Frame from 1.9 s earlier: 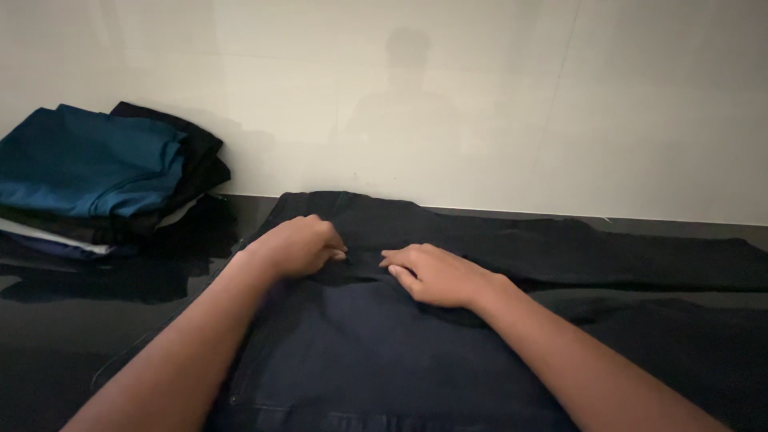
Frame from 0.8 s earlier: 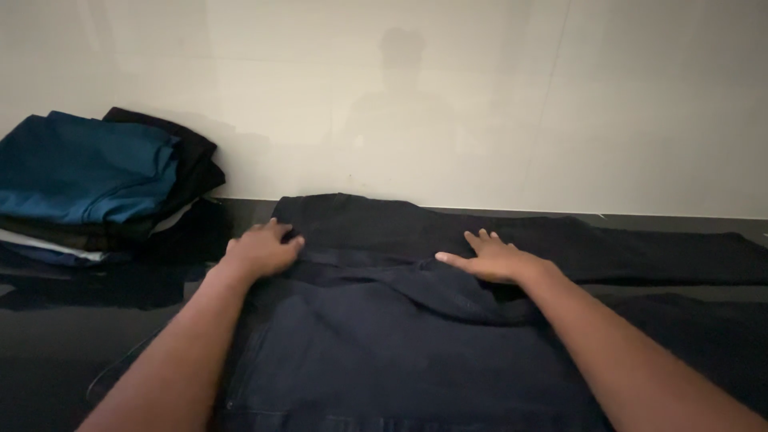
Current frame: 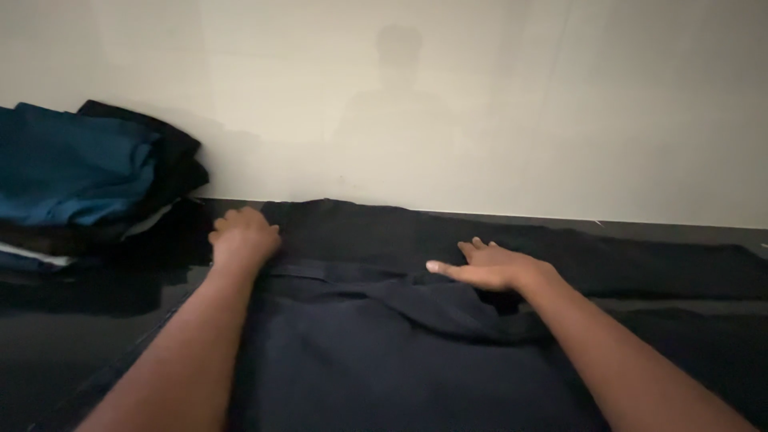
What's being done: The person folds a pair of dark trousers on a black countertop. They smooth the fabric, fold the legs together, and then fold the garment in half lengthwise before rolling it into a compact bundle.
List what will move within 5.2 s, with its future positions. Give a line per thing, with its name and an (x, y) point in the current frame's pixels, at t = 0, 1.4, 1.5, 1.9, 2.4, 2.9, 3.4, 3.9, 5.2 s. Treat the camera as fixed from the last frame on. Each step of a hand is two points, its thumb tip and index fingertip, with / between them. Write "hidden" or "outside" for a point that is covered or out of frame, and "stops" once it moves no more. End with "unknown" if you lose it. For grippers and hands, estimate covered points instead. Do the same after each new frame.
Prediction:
dark navy trousers: (456, 318) (459, 318) (461, 320) (462, 320) (461, 318) (455, 314) (437, 316) stops
left hand: (275, 229)/(246, 219) (284, 229)/(276, 211) (287, 229)/(278, 208) (285, 227)/(282, 213) (292, 226)/(305, 201) (307, 219)/(291, 203) (368, 218)/(375, 207) (408, 235)/(405, 225) (436, 247)/(416, 223)
right hand: (433, 268)/(467, 244) (449, 280)/(463, 243) (449, 281)/(462, 243) (451, 284)/(461, 244) (480, 254)/(507, 239) (464, 267)/(503, 238) (443, 277)/(479, 234) (446, 278)/(459, 243) (438, 250)/(441, 232)

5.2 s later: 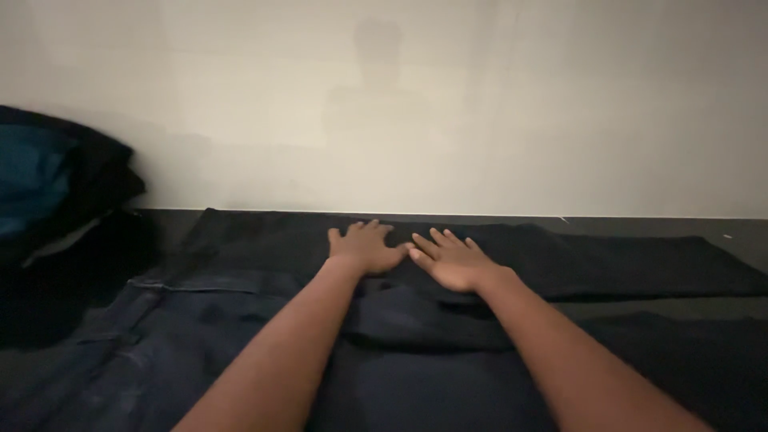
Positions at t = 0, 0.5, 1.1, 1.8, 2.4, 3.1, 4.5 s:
dark navy trousers: (414, 318) (414, 324) (416, 324) (412, 318) (389, 317) (374, 321) (376, 317)
left hand: (409, 251)/(390, 227) (411, 257)/(377, 227) (411, 255)/(377, 227) (399, 244)/(370, 219) (537, 265)/(513, 239) stops
right hand: (411, 254)/(416, 235) (454, 259)/(465, 235) (557, 254)/(571, 233) (575, 247)/(588, 227) (586, 242)/(609, 233) (656, 249)/(684, 241) (690, 251)/(719, 243)

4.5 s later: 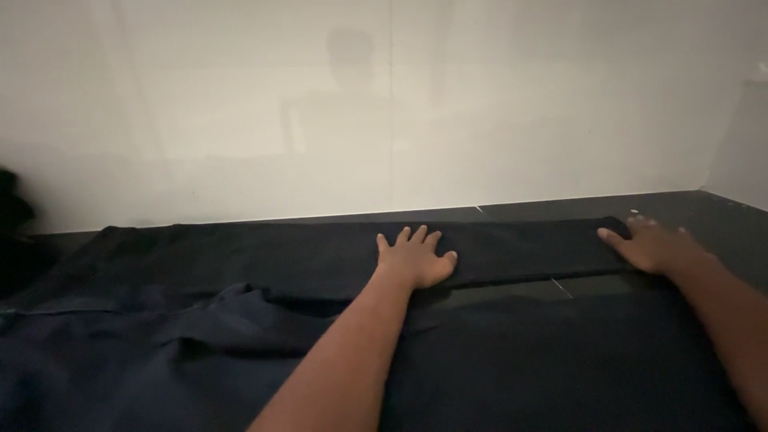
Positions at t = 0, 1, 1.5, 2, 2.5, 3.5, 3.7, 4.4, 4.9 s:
dark navy trousers: (312, 324) (319, 316) (338, 347) (286, 334) (226, 340) (247, 340) (251, 339) (180, 363) (231, 345)
left hand: (453, 256)/(437, 230) (480, 266)/(440, 232) (462, 273)/(433, 251) (303, 313)/(305, 281) (310, 284)/(287, 253) (291, 260)/(291, 243) (298, 267)/(288, 251) (310, 275)/(296, 250) (313, 275)/(297, 250)
right hand: (602, 230)/(629, 220) (543, 258)/(561, 244) (555, 269)/(560, 250) (563, 253)/(581, 251) (493, 291)/(494, 269) (511, 288)/(523, 258) (510, 289)/(525, 261) (326, 360)/(343, 304) (493, 322)/(493, 280)

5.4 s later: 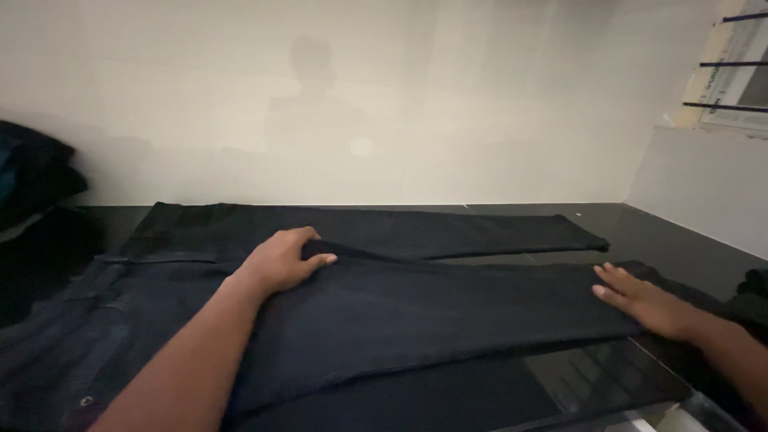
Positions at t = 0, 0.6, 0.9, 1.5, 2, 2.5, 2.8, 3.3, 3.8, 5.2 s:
dark navy trousers: (336, 293) (334, 293) (338, 290) (338, 291) (343, 292) (352, 286) (387, 284) (387, 284) (389, 278) (344, 262)
left hand: (333, 260)/(315, 238) (331, 258)/(311, 236) (327, 250)/(319, 233) (330, 244)/(320, 228) (325, 253)/(304, 234) (317, 258)/(302, 231) (379, 267)/(385, 263) (430, 354)/(403, 331) (414, 327)/(403, 325) (244, 276)/(209, 292)
right hand: (599, 289)/(600, 268) (637, 288)/(623, 277) (639, 292)/(624, 279) (638, 294)/(624, 281) (622, 283)/(636, 263) (601, 276)/(619, 254) (510, 279)/(523, 278) (523, 274)/(535, 279) (468, 333)/(475, 313) (581, 276)/(575, 264)

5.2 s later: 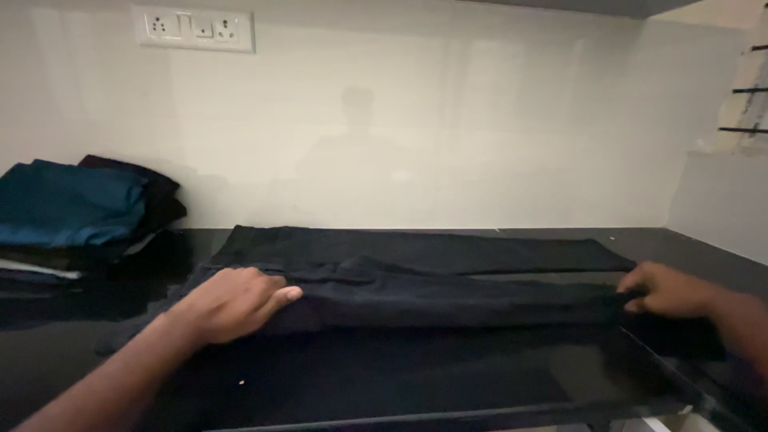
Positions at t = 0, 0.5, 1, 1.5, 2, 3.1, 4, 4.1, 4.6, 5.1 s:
dark navy trousers: (378, 282) (391, 245) (388, 252) (390, 250) (392, 247) (398, 244) (397, 250) (399, 248) stops
left hand: (294, 293)/(265, 307) (303, 189)/(271, 185) (350, 252)/(326, 240) (345, 243)/(328, 244) (335, 241)/(323, 260) (370, 239)/(356, 257) (360, 264)/(352, 250) (354, 258)/(342, 254) (351, 254)/(345, 252) (341, 252)/(330, 248)
right hand: (629, 308)/(622, 295) (613, 224)/(610, 224) (505, 260)/(532, 253) (502, 256)/(525, 248) (502, 258)/(521, 253) (437, 280)/(443, 259) (447, 252)/(475, 282) (447, 251)/(476, 279) (442, 245)/(475, 276) (452, 235)/(457, 248)

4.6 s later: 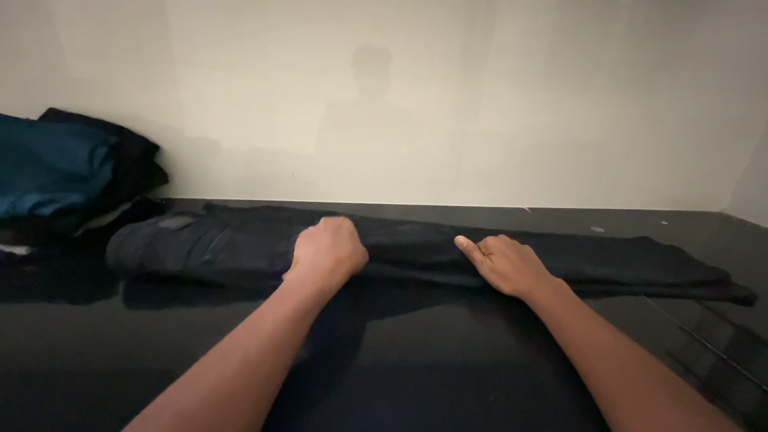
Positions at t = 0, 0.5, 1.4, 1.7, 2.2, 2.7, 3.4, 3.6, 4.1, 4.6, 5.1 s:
dark navy trousers: (406, 252) (408, 244) (411, 240) (407, 241) (407, 243) (408, 243) (411, 240) stops
left hand: (349, 248)/(343, 244) (338, 245)/(326, 239) (368, 255)/(346, 234) (363, 226)/(349, 225) (342, 255)/(323, 228) (355, 254)/(326, 233) (339, 245)/(325, 219) (333, 231)/(322, 213) (336, 231)/(332, 218) (334, 221)/(335, 216) (330, 252)/(325, 229)
right hand: (457, 241)/(494, 278) (469, 229)/(473, 242) (459, 232)/(471, 230) (417, 264)/(415, 223) (432, 228)/(439, 227) (435, 231)/(448, 236) (448, 249)/(451, 245) (454, 247)/(458, 256) (378, 281)/(386, 274) (383, 281)/(385, 248) (377, 269)/(406, 280)

